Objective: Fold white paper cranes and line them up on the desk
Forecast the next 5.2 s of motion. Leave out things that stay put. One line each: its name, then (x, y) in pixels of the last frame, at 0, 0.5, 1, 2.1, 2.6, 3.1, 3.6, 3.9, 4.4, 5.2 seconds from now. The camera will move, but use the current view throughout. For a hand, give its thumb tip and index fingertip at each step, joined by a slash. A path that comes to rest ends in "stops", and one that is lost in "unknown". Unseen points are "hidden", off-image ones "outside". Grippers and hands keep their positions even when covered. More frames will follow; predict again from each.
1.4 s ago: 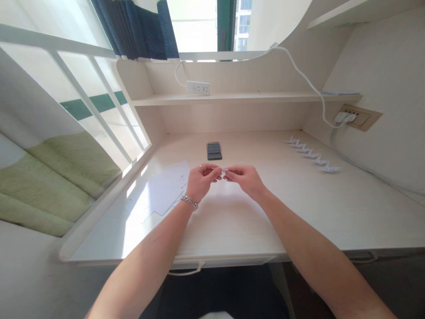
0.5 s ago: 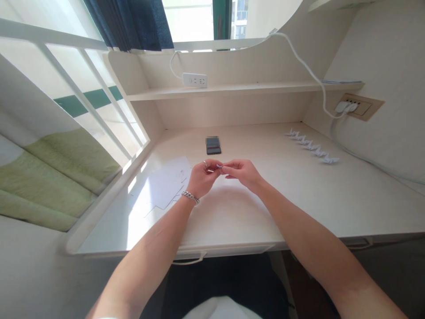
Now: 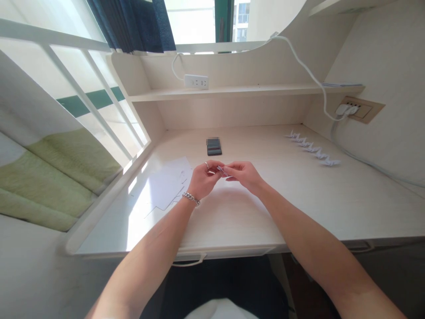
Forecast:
partly folded white paper crane: (221, 170) (220, 170) (223, 168) (220, 174) (220, 171) (220, 177) (223, 180) (224, 176) (217, 170) (219, 172)
right hand: (223, 168)/(221, 170) (222, 171)/(221, 171) (223, 166)/(221, 168) (225, 167)/(223, 166) (225, 166)/(226, 167) (225, 172)/(228, 175) (228, 174)/(230, 177) (229, 171)/(230, 174) (220, 174)/(221, 166) (226, 166)/(222, 166)

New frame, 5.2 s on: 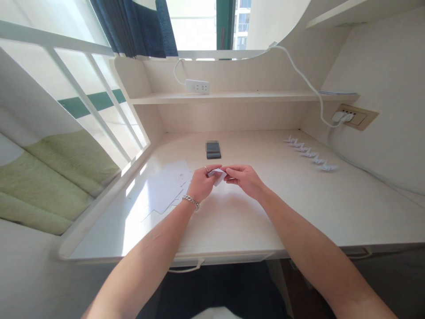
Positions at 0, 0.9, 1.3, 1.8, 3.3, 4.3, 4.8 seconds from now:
left hand: (220, 173)/(221, 168) (223, 175)/(224, 168) (227, 177)/(225, 167) (227, 179)/(224, 167) (223, 177)/(226, 177) (224, 182)/(221, 188) (224, 182)/(221, 188)

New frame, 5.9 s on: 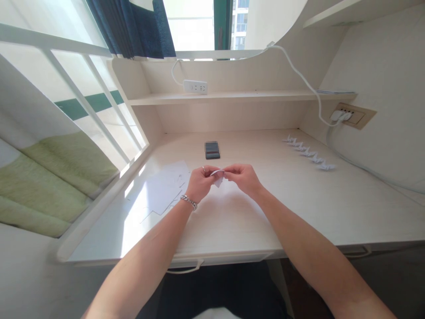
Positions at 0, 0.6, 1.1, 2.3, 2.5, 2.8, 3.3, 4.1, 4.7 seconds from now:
partly folded white paper crane: (218, 177) (222, 170) (225, 172) (222, 174) (222, 175) (221, 176) (225, 184) stops
left hand: (224, 173)/(222, 173) (219, 166)/(221, 168) (222, 171)/(225, 170) (222, 172)/(220, 174) (222, 173)/(220, 175) (222, 174)/(220, 177) (225, 184)/(222, 186) (225, 185)/(223, 187) (225, 181)/(221, 184)

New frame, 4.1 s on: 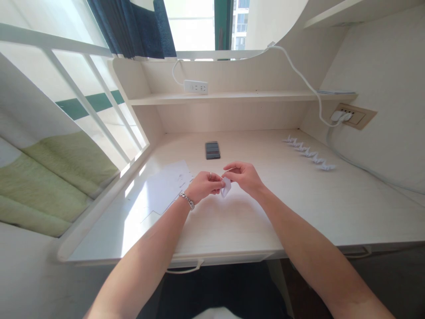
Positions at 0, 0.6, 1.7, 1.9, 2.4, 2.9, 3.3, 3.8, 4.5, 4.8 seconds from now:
partly folded white paper crane: (226, 186) (224, 184) (224, 185) (225, 184) (226, 183) (226, 184) (225, 184) (223, 174) stops
left hand: (225, 185)/(223, 187) (226, 181)/(222, 184) (226, 182)/(222, 184) (227, 182)/(222, 184) (228, 183)/(223, 185) (227, 183)/(223, 185) (227, 180)/(223, 183) (222, 172)/(222, 172) (225, 175)/(221, 171) (226, 174)/(222, 169)
right hand: (224, 174)/(224, 170) (224, 177)/(222, 172) (222, 176)/(222, 171) (223, 174)/(223, 170) (230, 166)/(229, 163) (225, 170)/(226, 168) (224, 174)/(224, 169) (223, 172)/(223, 173) (221, 171)/(223, 172) (223, 169)/(223, 169)

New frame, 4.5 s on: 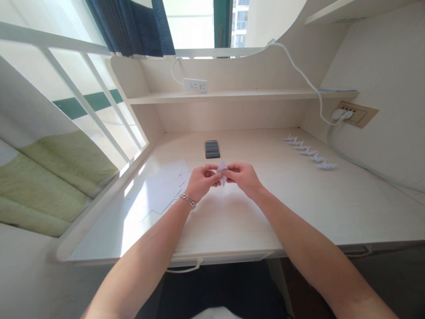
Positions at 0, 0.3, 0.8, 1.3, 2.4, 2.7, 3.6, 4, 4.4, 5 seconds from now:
partly folded white paper crane: (222, 173) (223, 171) (223, 168) (230, 162) (231, 161) (229, 163) (227, 167) (226, 170) (225, 171) (222, 174)
left hand: (225, 174)/(221, 171) (225, 174)/(222, 168) (228, 175)/(223, 167) (227, 172)/(221, 169) (217, 165)/(215, 164) (226, 171)/(226, 172) (225, 169)/(226, 176) (225, 172)/(221, 174) (225, 175)/(221, 169) (221, 171)/(218, 169)
right hand: (221, 171)/(222, 171) (222, 168)/(222, 168) (223, 167)/(223, 167) (231, 160)/(233, 161) (231, 159)/(237, 159) (228, 162)/(234, 162) (225, 166)/(230, 165) (223, 169)/(225, 169) (221, 171)/(223, 171) (225, 171)/(224, 169)

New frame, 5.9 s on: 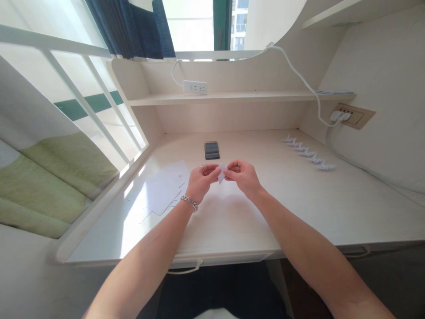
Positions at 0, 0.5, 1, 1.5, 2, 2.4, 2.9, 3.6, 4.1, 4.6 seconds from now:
left hand: (223, 170)/(219, 168) (222, 174)/(221, 177) (219, 174)/(218, 178) (218, 172)/(214, 177) (218, 170)/(217, 175) (220, 171)/(216, 178) (223, 173)/(220, 171) (223, 174)/(222, 168) (223, 174)/(222, 168) (221, 170)/(217, 168)
right hand: (223, 171)/(228, 169) (223, 170)/(226, 171) (221, 175)/(222, 179) (222, 175)/(221, 180) (222, 174)/(223, 179) (222, 173)/(223, 178) (225, 170)/(223, 168) (224, 171)/(222, 169) (224, 171)/(222, 169) (222, 174)/(220, 175)

